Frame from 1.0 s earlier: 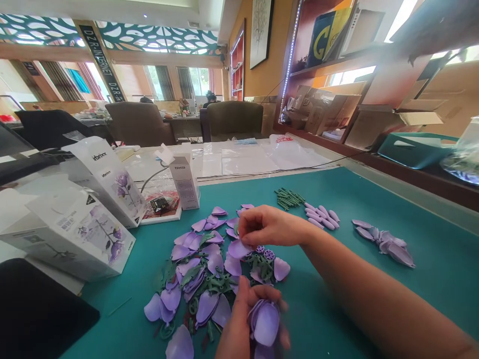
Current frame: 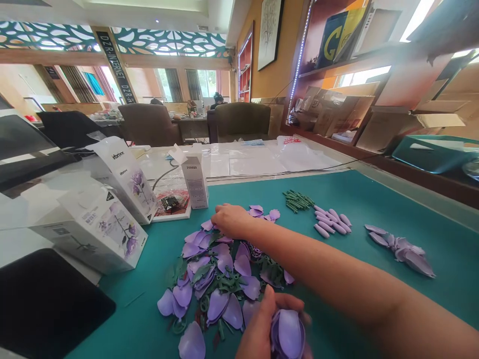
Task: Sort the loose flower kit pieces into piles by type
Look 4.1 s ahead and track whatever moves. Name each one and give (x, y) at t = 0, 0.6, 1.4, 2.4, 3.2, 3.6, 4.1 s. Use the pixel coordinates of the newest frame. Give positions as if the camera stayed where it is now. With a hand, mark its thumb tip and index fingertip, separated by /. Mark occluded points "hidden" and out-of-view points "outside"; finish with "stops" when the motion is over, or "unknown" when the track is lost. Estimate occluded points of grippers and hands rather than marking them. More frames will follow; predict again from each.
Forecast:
bunch of purple petals: (288, 334) (290, 338) (271, 314) (307, 352) (303, 351) (280, 320) (286, 321)
purple petal: (290, 332) (293, 336) (272, 308) hidden hidden hidden hidden
purple petal: hidden (206, 226) (253, 236) (308, 351) hidden hidden hidden
purple petal: hidden hidden hidden hidden (207, 227) (253, 252) (289, 317)
left hand: (271, 284)/(297, 307) (275, 287)/(299, 313) (251, 270)/(278, 278) (302, 309)/(314, 331) (302, 306)/(311, 325) (264, 277)/(284, 285) (277, 284)/(290, 293)
right hand: (221, 225)/(216, 227) (217, 229)/(215, 230) (259, 234)/(254, 234) (238, 238)/(233, 242) (214, 223)/(213, 224) (255, 243)/(254, 244) (272, 259)/(263, 262)

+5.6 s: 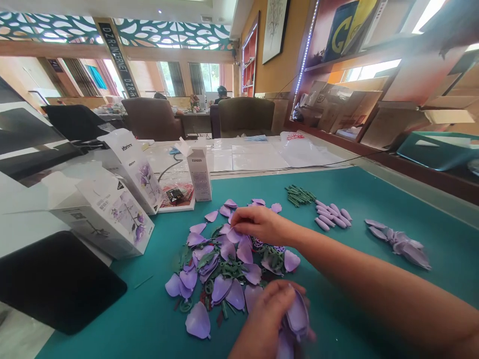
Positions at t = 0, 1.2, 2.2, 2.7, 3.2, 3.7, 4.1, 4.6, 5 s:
bunch of purple petals: (296, 317) (335, 322) (366, 252) (362, 244) (373, 259) (383, 262) (364, 259) stops
left hand: (294, 281)/(300, 291) (377, 316)/(351, 315) (386, 257)/(386, 249) (391, 263)/(387, 252) (390, 262)/(388, 253) (411, 270)/(400, 252) (345, 267)/(322, 298) (335, 327)/(329, 356) (316, 325)/outside
right hand: (236, 228)/(233, 232) (379, 208)/(367, 208) (466, 187)/(441, 187) (461, 189)/(434, 190) (451, 191)/(425, 193) (428, 197)/(410, 199) (376, 213)/(364, 215) (260, 243)/(252, 249) (212, 262)/(212, 270)

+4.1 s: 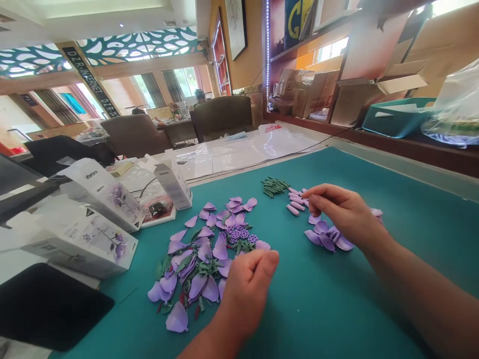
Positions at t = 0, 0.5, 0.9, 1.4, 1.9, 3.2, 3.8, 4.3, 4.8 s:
small stack of purple petals: hidden hidden hidden hidden hidden (205, 324) (223, 339) (197, 302) (221, 333)
left hand: (275, 250)/(257, 280) (268, 302)/(268, 327) (226, 304)/(239, 333) (218, 290)/(230, 324) (219, 285)/(229, 316) (212, 284)/(226, 302) (230, 308)/(244, 323) (191, 270)/(213, 270) (229, 296)/(240, 310)
right hand: (308, 197)/(304, 200) (214, 242)/(208, 249) (183, 266)/(185, 273) (184, 273)/(186, 275) (194, 261)/(194, 267) (189, 272)/(189, 277) (188, 274)/(187, 274) (191, 291)/(192, 292) (169, 276)/(169, 280)

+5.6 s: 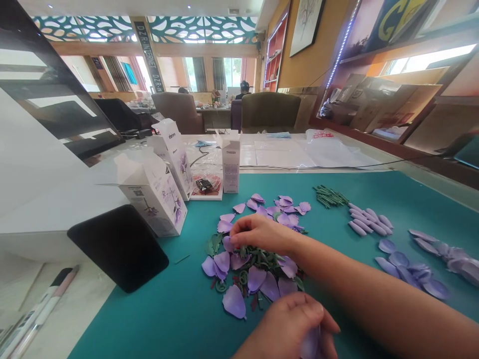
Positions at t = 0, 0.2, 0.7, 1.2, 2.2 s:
small stack of purple petals: (311, 343) (301, 328) (282, 298) (320, 351) (317, 334)
purple petal: (230, 243) (240, 236) (282, 301) hidden hidden
purple petal: (222, 261) (222, 261) (222, 261) (218, 263) (254, 226)
left hand: (323, 306)/(330, 326) (309, 286)/(319, 308) (263, 255)/(290, 263) (330, 327)/(342, 353) (335, 289)/(334, 322)
right hand: (227, 244)/(233, 246) (241, 230)/(248, 234) (292, 270)/(283, 270) (213, 269)/(211, 268) (252, 231)/(260, 234)

